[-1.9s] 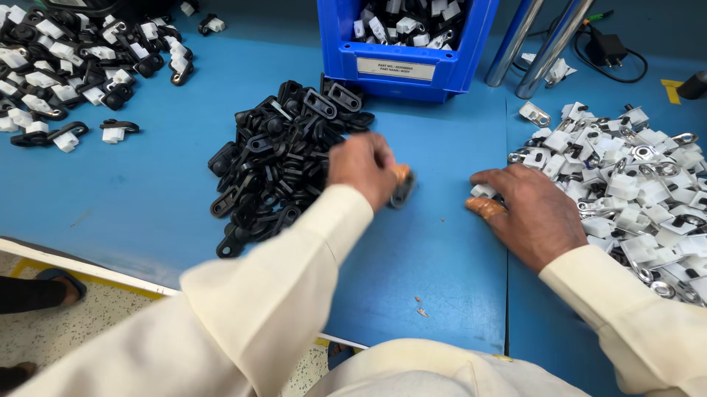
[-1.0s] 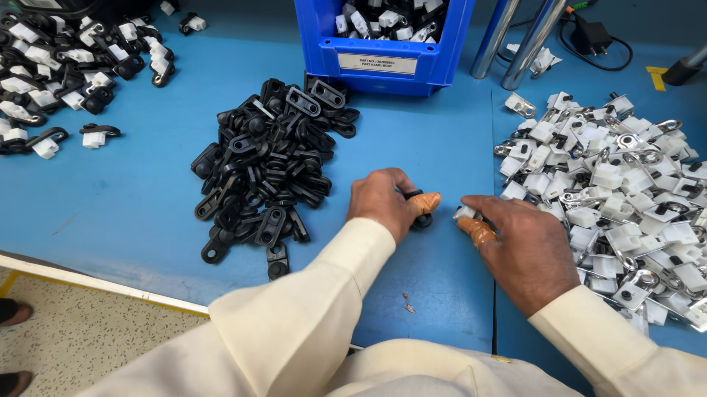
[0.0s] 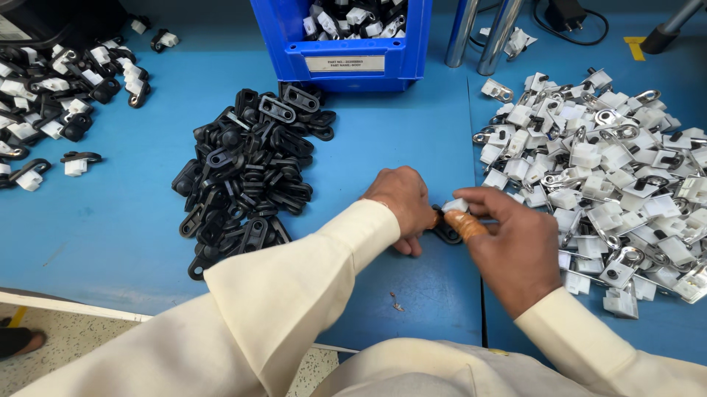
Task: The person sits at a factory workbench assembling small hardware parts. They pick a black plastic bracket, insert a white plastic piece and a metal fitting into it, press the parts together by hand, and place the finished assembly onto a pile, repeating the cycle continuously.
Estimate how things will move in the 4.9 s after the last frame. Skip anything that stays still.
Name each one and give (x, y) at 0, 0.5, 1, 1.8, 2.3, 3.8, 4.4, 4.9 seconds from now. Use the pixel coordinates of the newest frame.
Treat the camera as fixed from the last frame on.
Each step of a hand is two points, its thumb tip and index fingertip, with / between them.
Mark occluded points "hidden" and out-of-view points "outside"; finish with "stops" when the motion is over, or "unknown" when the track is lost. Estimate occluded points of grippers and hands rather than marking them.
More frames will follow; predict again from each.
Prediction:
black plastic bracket: (444, 226) (435, 216) (435, 206) (446, 212) (435, 219) (434, 218) (409, 220) (374, 213)
white plastic piece with metal fitting: (455, 206) (444, 210) (446, 200) (447, 196) (439, 199) (430, 208) (398, 206) (371, 204)
left hand: (426, 215)/(422, 224) (423, 208)/(427, 221) (422, 214)/(422, 210) (432, 207)/(430, 212) (410, 218)/(424, 203) (428, 217)/(429, 218) (416, 220)/(418, 226) (378, 218)/(382, 224)
right hand: (458, 222)/(460, 194) (446, 221)/(445, 198) (446, 214)/(443, 188) (457, 199)/(443, 184) (445, 205)/(441, 186) (438, 201)/(440, 191) (411, 204)/(415, 197) (382, 192)/(384, 211)

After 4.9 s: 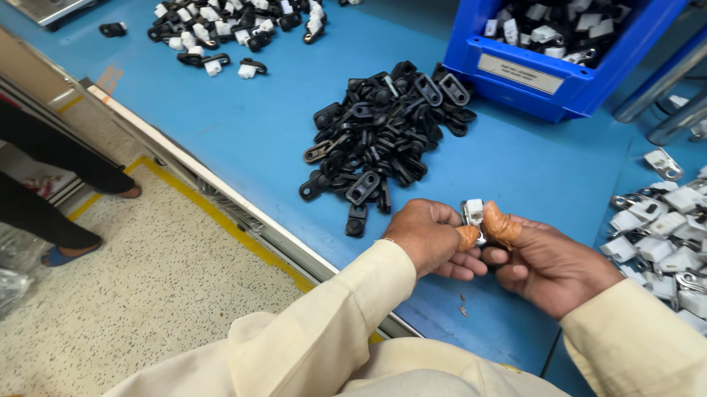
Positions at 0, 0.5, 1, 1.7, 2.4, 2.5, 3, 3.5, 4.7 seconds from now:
black plastic bracket: (473, 223) (465, 213) (489, 204) (503, 220) (527, 226) (516, 233) (531, 237) hidden (542, 240)
white plastic piece with metal fitting: (474, 214) (464, 208) (488, 196) (501, 215) (524, 222) (513, 231) (530, 242) hidden (546, 248)
left hand: (476, 229)/(474, 237) (464, 222)/(459, 227) (492, 211)/(493, 223) (495, 236)/(502, 239) (515, 242)/(509, 215) (520, 247)/(525, 222) (543, 253)/(539, 242) (527, 247)/(536, 245) (529, 249)/(528, 213)
right hand: (491, 209)/(481, 226) (490, 216)/(479, 210) (519, 215)/(505, 225) (524, 242)/(517, 233) (547, 239)/(540, 241) (547, 250)/(539, 245) (563, 238)/(556, 246) (550, 235)/(542, 247) (568, 261)/(560, 245)

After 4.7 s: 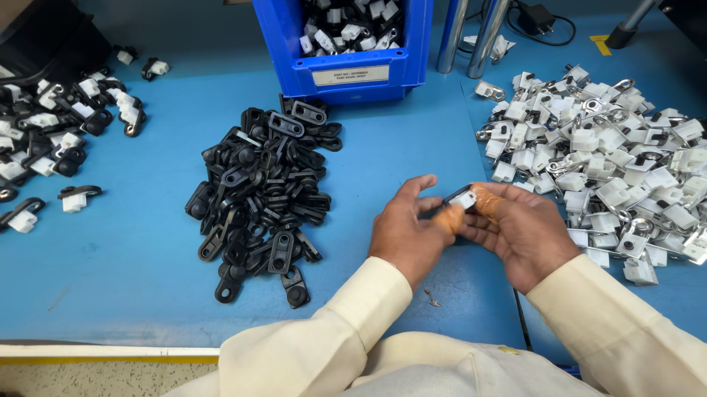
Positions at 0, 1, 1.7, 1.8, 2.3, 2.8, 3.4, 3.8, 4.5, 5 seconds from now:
black plastic bracket: hidden hidden (279, 119) (280, 120) (336, 129) (425, 213) (462, 220) (475, 225) (466, 220) (461, 216)
white plastic piece with metal fitting: hidden hidden (570, 236) (566, 236) (554, 227) (485, 215) (522, 208) (494, 209) (480, 205) (470, 211)
left hand: (454, 211)/(434, 181) (332, 186)/(341, 177) (282, 130)/(271, 118) (283, 132)/(270, 120) (326, 124)/(324, 104) (416, 204)/(423, 192) (457, 211)/(443, 198) (463, 215)/(455, 206) (452, 211)/(451, 218) (453, 204)/(450, 209)
right hand: (484, 200)/(471, 190) (418, 87)/(414, 87) (562, 253)/(562, 220) (561, 256)/(555, 225) (556, 240)/(546, 212) (478, 230)/(481, 195) (514, 214)/(524, 197) (496, 223)/(500, 197) (484, 220)/(486, 193) (476, 220)/(471, 200)

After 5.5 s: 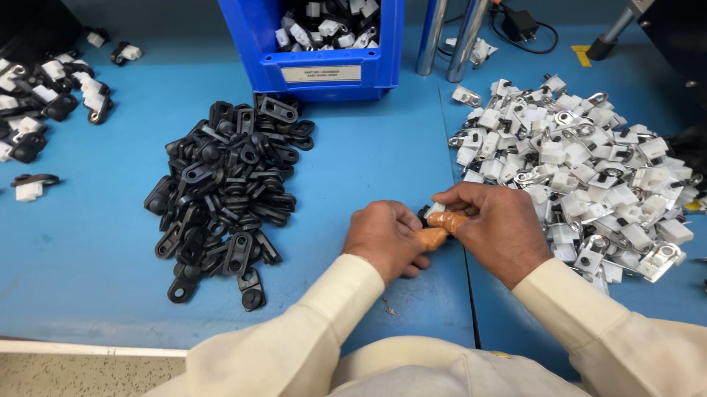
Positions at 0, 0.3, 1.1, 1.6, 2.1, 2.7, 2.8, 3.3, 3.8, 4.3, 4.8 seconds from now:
black plastic bracket: (426, 217) (427, 212) (430, 215) (438, 223) (436, 225) (433, 223) (433, 222) (413, 204) (359, 207) (370, 200) (366, 201)
white plastic piece with metal fitting: (435, 210) (437, 205) (438, 205) (438, 207) (438, 201) (440, 207) (439, 207) (422, 189) (361, 201) (372, 191) (368, 193)
left hand: (424, 237)/(419, 234) (421, 226)/(417, 230) (424, 230)/(421, 229) (422, 213)/(424, 220) (423, 225)/(422, 222) (431, 221)/(430, 230) (434, 221)/(430, 232) (424, 214)/(414, 216) (373, 219)/(350, 201) (377, 207)/(369, 184) (376, 207)/(362, 186)
right hand: (442, 219)/(438, 199) (456, 214)/(439, 196) (447, 213)/(436, 193) (443, 209)/(434, 195) (439, 213)/(436, 195) (435, 205)/(439, 209) (438, 206)/(436, 208) (416, 192)/(425, 184) (365, 190)/(377, 192) (385, 187)/(385, 208) (387, 191)/(388, 193)

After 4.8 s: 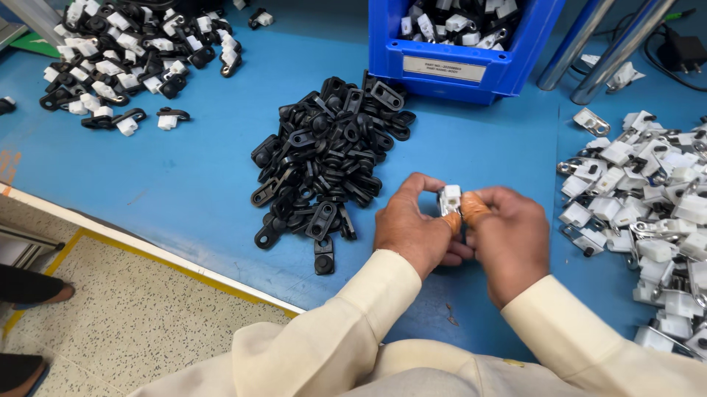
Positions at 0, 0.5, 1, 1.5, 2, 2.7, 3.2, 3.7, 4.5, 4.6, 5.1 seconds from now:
black plastic bracket: (446, 207) (454, 197) (443, 186) (443, 193) (457, 207) (485, 216) (489, 214) (494, 219) (490, 222) (489, 223) (487, 233)
white plastic piece with metal fitting: (451, 200) (458, 191) (445, 178) (440, 184) (457, 206) (488, 214) (491, 213) (493, 219) (489, 222) (488, 223) (487, 228)
left hand: (457, 216)/(446, 191) (458, 207)/(451, 182) (445, 200)/(435, 171) (450, 201)/(436, 178) (441, 201)/(449, 186) (467, 223)/(467, 210) (467, 229)/(473, 215) (473, 231)/(476, 222) (464, 235)/(470, 226) (464, 233)/(470, 225) (467, 246)/(477, 244)
right hand: (471, 203)/(470, 205) (475, 209)/(467, 208) (462, 204)/(453, 201) (470, 198)/(456, 207) (476, 200)/(467, 206) (514, 214)/(499, 211) (519, 221)/(508, 216) (508, 232)/(500, 226) (495, 237)/(493, 232) (494, 238)/(490, 233) (500, 248)/(496, 232)

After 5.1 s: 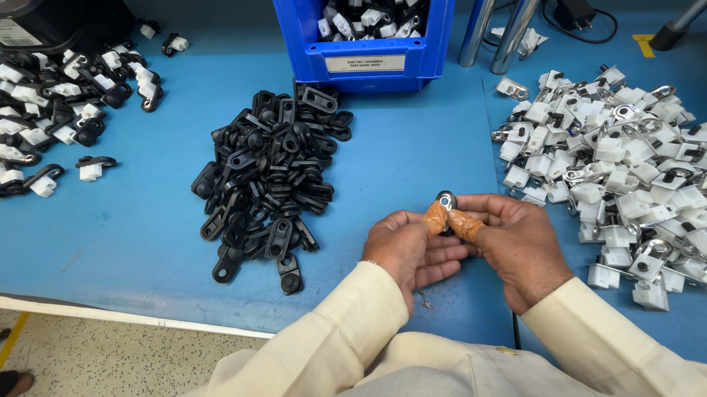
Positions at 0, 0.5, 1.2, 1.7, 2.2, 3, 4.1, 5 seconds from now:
black plastic bracket: (444, 210) (452, 217) (471, 225) (471, 224) (465, 221) (456, 203) hidden hidden
white plastic piece with metal fitting: (443, 205) (451, 214) (472, 223) (471, 221) (465, 222) (452, 202) hidden hidden
left hand: (428, 227)/(438, 222) (436, 229)/(439, 227) (464, 235)/(452, 230) (466, 235)/(456, 234) (470, 236)/(454, 212) (449, 217)/(443, 203) (318, 166)/(312, 177) (367, 142)/(363, 127)
right hand: (459, 221)/(453, 207) (472, 227)/(461, 213) (497, 202)/(483, 212) (483, 200)/(475, 214) (488, 206)/(479, 213) (496, 181)/(474, 187) (424, 138)/(421, 140) (516, 89)/(524, 67)

